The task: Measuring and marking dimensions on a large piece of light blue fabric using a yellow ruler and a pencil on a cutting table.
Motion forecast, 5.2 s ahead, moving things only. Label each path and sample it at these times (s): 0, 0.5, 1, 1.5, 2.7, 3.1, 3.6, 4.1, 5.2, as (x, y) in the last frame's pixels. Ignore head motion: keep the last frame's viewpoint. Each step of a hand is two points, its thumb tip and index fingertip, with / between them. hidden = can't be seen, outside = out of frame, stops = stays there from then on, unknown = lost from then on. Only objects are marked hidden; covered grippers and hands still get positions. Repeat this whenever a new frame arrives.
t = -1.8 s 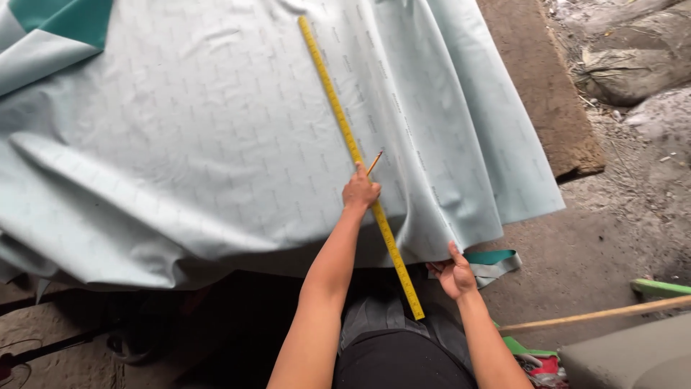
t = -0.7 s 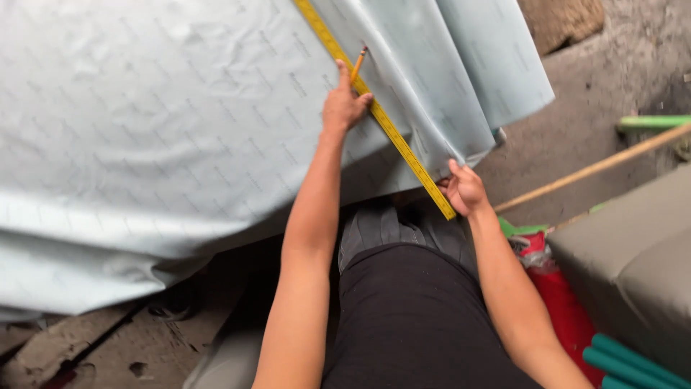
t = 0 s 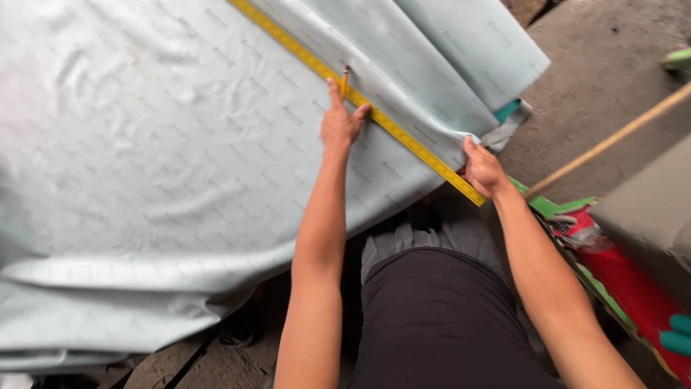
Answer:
yellow ruler: (345, 92) (344, 85) (338, 79) (344, 81) (342, 82) (339, 80) (339, 79) (325, 65) (325, 60)
large light blue fabric sheet: (216, 157) (208, 152) (206, 129) (209, 128) (211, 139) (210, 147) (211, 141) (199, 130) (196, 124)
left hand: (367, 106)/(327, 80) (373, 102)/(336, 74) (373, 105)/(333, 76) (376, 108)/(336, 79) (376, 108)/(338, 81) (377, 109)/(339, 81) (376, 110)/(338, 81) (364, 94)/(328, 68) (364, 90)/(324, 62)
right hand: (466, 134)/(453, 133) (436, 166)/(447, 155) (437, 157)/(440, 157) (445, 153)/(443, 166) (455, 175)/(449, 168) (470, 178)/(450, 163) (454, 169)/(451, 157) (456, 144)/(458, 158) (457, 179)/(450, 160)

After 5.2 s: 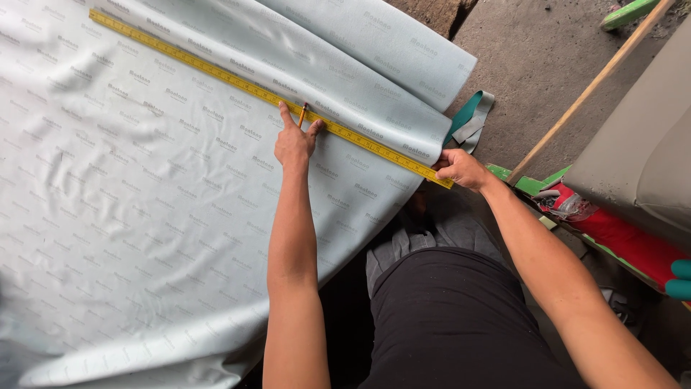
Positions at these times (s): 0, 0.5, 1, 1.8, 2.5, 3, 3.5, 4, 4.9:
yellow ruler: (281, 103) (289, 106) (283, 102) (283, 105) (285, 108) (275, 101) (268, 89) (227, 69) (213, 63)
orange pencil: (302, 117) (306, 114) (302, 114) (299, 117) (299, 118) (302, 117) (313, 113) (308, 113) (54, 11)
large light blue fabric sheet: (173, 189) (179, 212) (202, 187) stops
left hand: (324, 120)/(282, 104) (323, 120)/(280, 102) (324, 117)/(278, 99) (323, 121)/(280, 102) (323, 123)/(280, 103) (323, 119)/(281, 102) (327, 114)/(290, 98) (313, 118)/(288, 93) outside/(69, 4)
right hand: (431, 180)/(421, 164) (431, 179)/(427, 168) (438, 170)/(431, 162) (428, 179)/(423, 166) (429, 178)/(425, 169) (408, 117)/(401, 89) (213, 53)/(203, 15) (207, 52)/(202, 22) (211, 55)/(212, 30)

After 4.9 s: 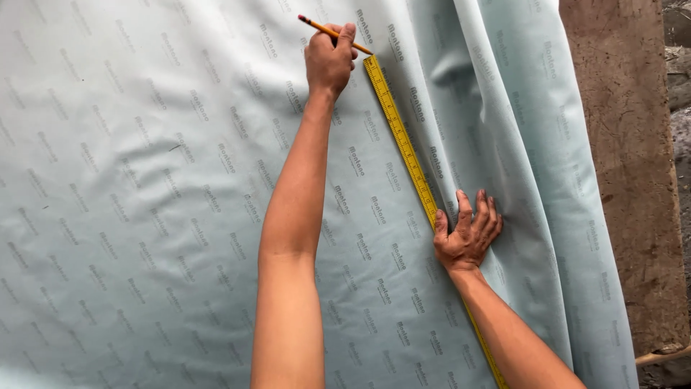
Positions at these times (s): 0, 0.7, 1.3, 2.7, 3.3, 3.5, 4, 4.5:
yellow ruler: (434, 216) (435, 204) (428, 200) (453, 252) (437, 298) (430, 331) (386, 382) outside
orange pencil: (334, 35) (350, 12) (296, 292) outside outside outside outside outside
large light blue fabric sheet: (248, 189) (248, 189) (248, 189) (248, 160) (258, 172) (251, 182) (233, 165) (219, 185)
left hand: (352, 20)/(354, 40) (369, 20)/(370, 37) (299, 285)/(303, 297) outside outside outside outside outside
right hand: (441, 211)/(462, 192) (446, 209)/(466, 191) (439, 201)/(457, 186) (449, 287)/(499, 285) (439, 333)/(457, 331) (432, 372)/(442, 368) outside outside

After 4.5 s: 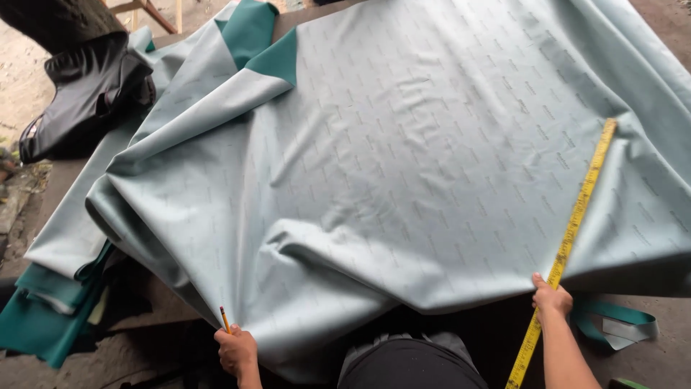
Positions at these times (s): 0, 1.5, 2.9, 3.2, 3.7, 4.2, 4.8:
yellow ruler: (560, 263) hidden (440, 233) (440, 230) (448, 229) (441, 211) (451, 110)
orange pencil: (226, 321) (248, 162) (243, 226) (243, 221) (237, 226) (290, 169) (319, 158)
large light blue fabric sheet: (394, 168) (383, 152) (354, 156) (349, 163) (357, 150) (379, 174) (379, 174)
left hand: (231, 326)/(228, 334) (250, 179)/(233, 159) (252, 225)/(229, 230) (248, 225)/(235, 225) (243, 226)/(231, 229) (289, 170)/(288, 156) (324, 164)/(313, 157)

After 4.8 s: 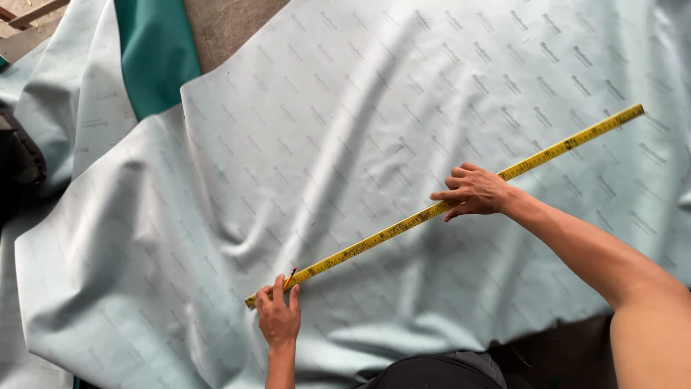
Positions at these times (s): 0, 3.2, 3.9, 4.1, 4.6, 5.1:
yellow ruler: (448, 204) (419, 156) (433, 118) stops
orange pencil: (288, 279) (303, 256) stops
left hand: (296, 288)/(281, 277) (296, 246)/(297, 243) stops
right hand: (446, 219)/(433, 197) (499, 107)/(501, 104) (471, 109)/(498, 84) stops

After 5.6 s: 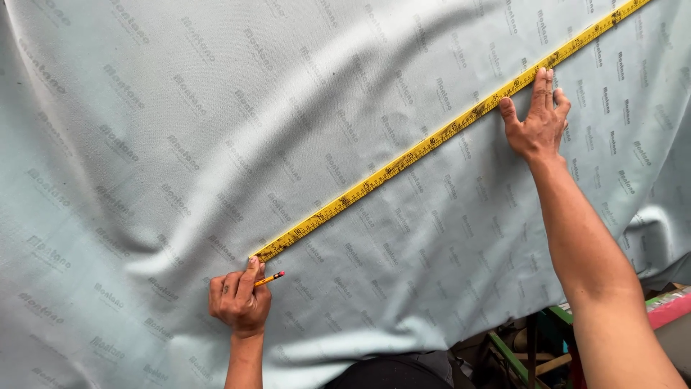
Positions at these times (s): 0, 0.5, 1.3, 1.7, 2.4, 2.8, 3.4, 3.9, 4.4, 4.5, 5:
yellow ruler: (466, 119) (466, 119) (466, 117) (465, 120) (442, 134) (439, 135) (439, 136) (462, 122) stops
right hand: (505, 98)/(544, 70) (505, 98)/(544, 69) (495, 105)/(547, 70) (494, 104)/(546, 70) (492, 104)/(545, 71) (491, 102)/(545, 72) (486, 109)/(533, 70) stops

